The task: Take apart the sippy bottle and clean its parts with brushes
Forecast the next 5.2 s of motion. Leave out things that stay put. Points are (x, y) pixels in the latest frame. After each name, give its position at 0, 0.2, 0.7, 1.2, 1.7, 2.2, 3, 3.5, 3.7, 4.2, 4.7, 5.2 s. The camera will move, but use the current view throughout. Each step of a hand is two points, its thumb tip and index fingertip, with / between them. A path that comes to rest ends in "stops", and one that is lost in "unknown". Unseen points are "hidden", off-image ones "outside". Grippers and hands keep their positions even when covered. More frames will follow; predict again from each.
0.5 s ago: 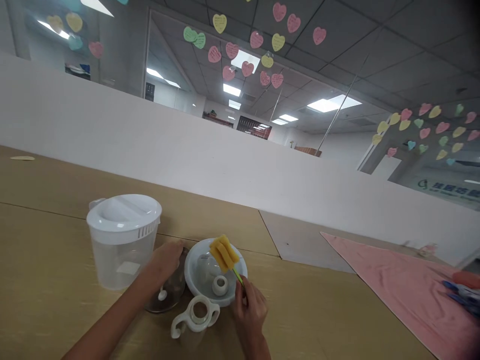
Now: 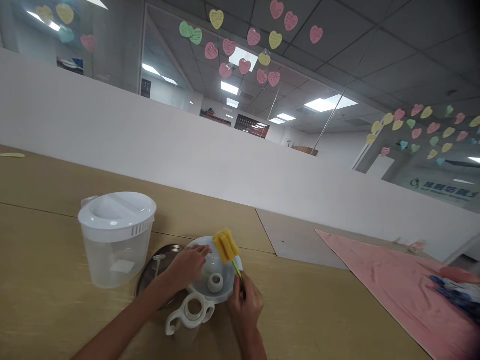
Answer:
yellow sponge brush with green handle: (229, 254) (229, 254) (229, 254) (230, 254) (227, 253) (214, 266) (231, 256) stops
clear bottle cap: (204, 262) (205, 261) (209, 260) (206, 254) (205, 243) (199, 244) hidden hidden hidden (174, 261) stops
white screw collar ring: (215, 282) (215, 282) (215, 282) (215, 282) (215, 282) (215, 282) (215, 282) (215, 282) (215, 282) (217, 279) (210, 276) (203, 272)
right hand: (238, 279)/(237, 273) (237, 279)/(236, 273) (237, 279)/(236, 274) (237, 279)/(235, 276) (236, 278)/(235, 275) (227, 286)/(225, 278) (238, 280)/(239, 274) stops

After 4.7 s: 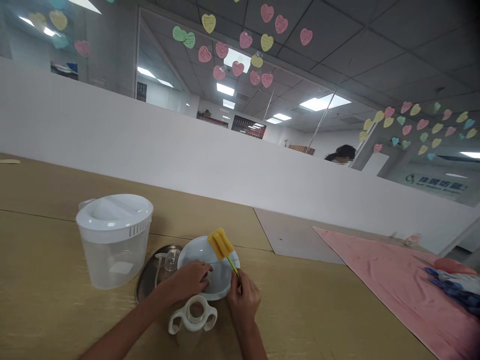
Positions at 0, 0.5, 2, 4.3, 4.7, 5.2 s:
yellow sponge brush with green handle: (226, 252) (224, 252) (220, 266) (222, 254) stops
white screw collar ring: (207, 272) (201, 269) (209, 254) (160, 288) (180, 279) (202, 270)
left hand: (205, 281)/(212, 275) (211, 278)/(209, 266) (213, 259)/(217, 232) (170, 280)/(176, 272) (200, 273)/(207, 270) (205, 272)/(209, 263)
right hand: (235, 275)/(234, 271) (234, 274)/(233, 271) (231, 284)/(231, 280) (233, 275)/(233, 275) stops

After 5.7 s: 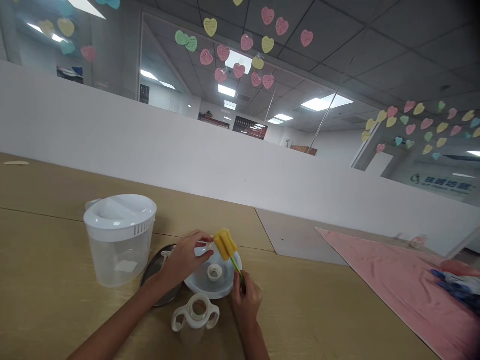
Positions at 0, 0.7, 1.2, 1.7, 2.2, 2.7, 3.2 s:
yellow sponge brush with green handle: (229, 253) (228, 254) (225, 256) (227, 251) (221, 260) (201, 297) (210, 286)
thin wire straw brush: (210, 249) (205, 239) (207, 244) (209, 255) (204, 256) (199, 257) (194, 258)
left hand: (210, 250)/(212, 243) (204, 241)/(207, 234) (203, 242)/(208, 240) (195, 246)/(207, 246) (177, 259)/(183, 261) unknown
right hand: (237, 275)/(237, 275) (236, 275)/(236, 275) (237, 278)/(236, 277) (236, 272)/(237, 271) (230, 275)/(231, 285) (223, 284)/(225, 294) (232, 279)/(228, 282)

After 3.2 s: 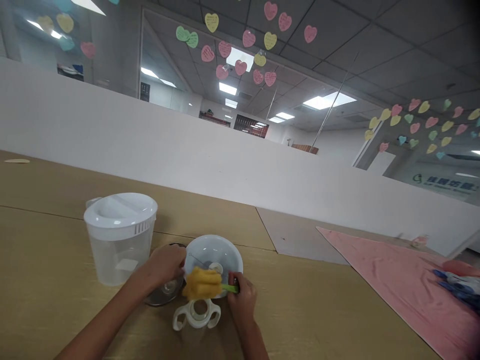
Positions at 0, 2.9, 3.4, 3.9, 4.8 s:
yellow sponge brush with green handle: (211, 285) (271, 258) stops
thin wire straw brush: (195, 257) (213, 233) (205, 233) stops
left hand: (184, 266)/(188, 264) (210, 244)/(212, 244) (212, 241)/(203, 245) (211, 240)/(206, 245) (211, 237)/(211, 240)
right hand: (232, 278)/(229, 281) (244, 263)/(240, 266) (243, 263)/(239, 268) unknown

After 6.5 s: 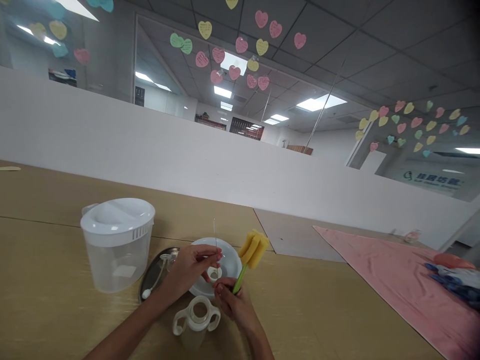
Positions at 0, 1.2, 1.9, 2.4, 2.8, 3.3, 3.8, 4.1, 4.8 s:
yellow sponge brush with green handle: (250, 257) (251, 258) (251, 259) (248, 259) (249, 259) (252, 260) (254, 255) (253, 254) (260, 255)
left hand: (224, 255)/(223, 257) (226, 259)/(227, 248) (226, 259)/(225, 244) (219, 249)/(223, 243) (219, 259)/(224, 243) (220, 259)/(225, 250) (219, 250)/(220, 250) (218, 246)/(217, 249) (209, 236)/(209, 242)
right hand: (219, 284)/(214, 287) (217, 286)/(211, 286) (217, 285)/(211, 286) (215, 287)/(209, 289) (216, 286)/(209, 287) (217, 284)/(211, 285) (221, 280)/(217, 279) (219, 280)/(219, 278) (226, 273)/(224, 277)

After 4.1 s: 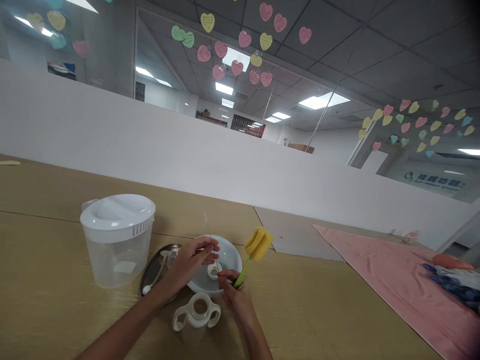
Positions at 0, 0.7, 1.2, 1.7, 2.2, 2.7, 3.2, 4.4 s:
yellow sponge brush with green handle: (253, 252) (261, 252) (264, 253) (262, 254) (257, 255) (256, 254) (255, 254) (259, 256)
left hand: (218, 243)/(217, 246) (209, 233)/(209, 239) (212, 235)/(211, 242) (212, 236)/(205, 243) (207, 232)/(210, 238) (211, 233)/(212, 239) (210, 235)/(209, 243) (215, 243)/(210, 255)
right hand: (219, 277)/(218, 275) (226, 270)/(224, 273) (233, 266)/(228, 277) (231, 268)/(224, 275) (221, 274)/(219, 273) (219, 276)/(217, 276) (221, 274)/(218, 275) (226, 272)/(220, 280)

